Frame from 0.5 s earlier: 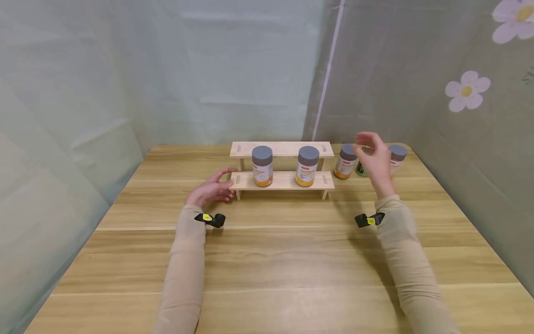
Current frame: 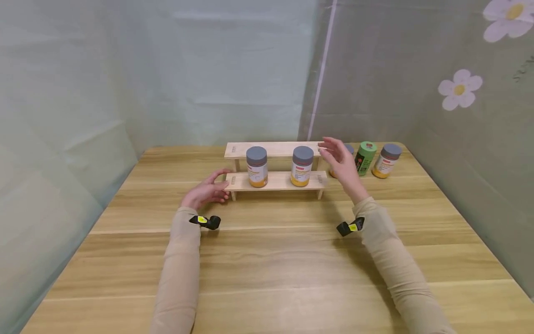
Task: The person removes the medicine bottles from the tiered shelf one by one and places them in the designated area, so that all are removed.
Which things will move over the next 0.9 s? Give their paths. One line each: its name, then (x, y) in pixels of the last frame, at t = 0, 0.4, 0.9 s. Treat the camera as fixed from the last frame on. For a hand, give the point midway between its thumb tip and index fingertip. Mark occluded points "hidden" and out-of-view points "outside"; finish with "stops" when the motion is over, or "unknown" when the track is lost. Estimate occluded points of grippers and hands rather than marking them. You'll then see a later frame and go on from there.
right hand: (314, 144) (300, 155) (294, 161)

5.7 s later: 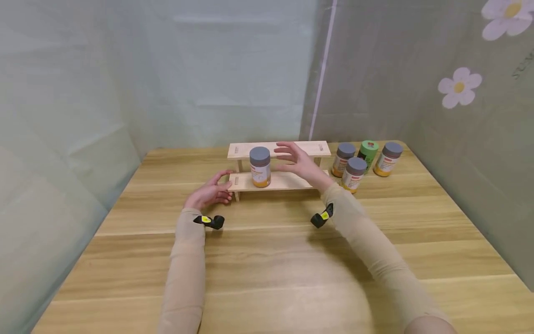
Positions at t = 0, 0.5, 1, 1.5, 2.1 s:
gray-capped orange medicine bottle: (260, 167) (261, 168) (260, 167) (267, 164) (291, 153)
right hand: (267, 155) (250, 156) (249, 155) (260, 149) (284, 137)

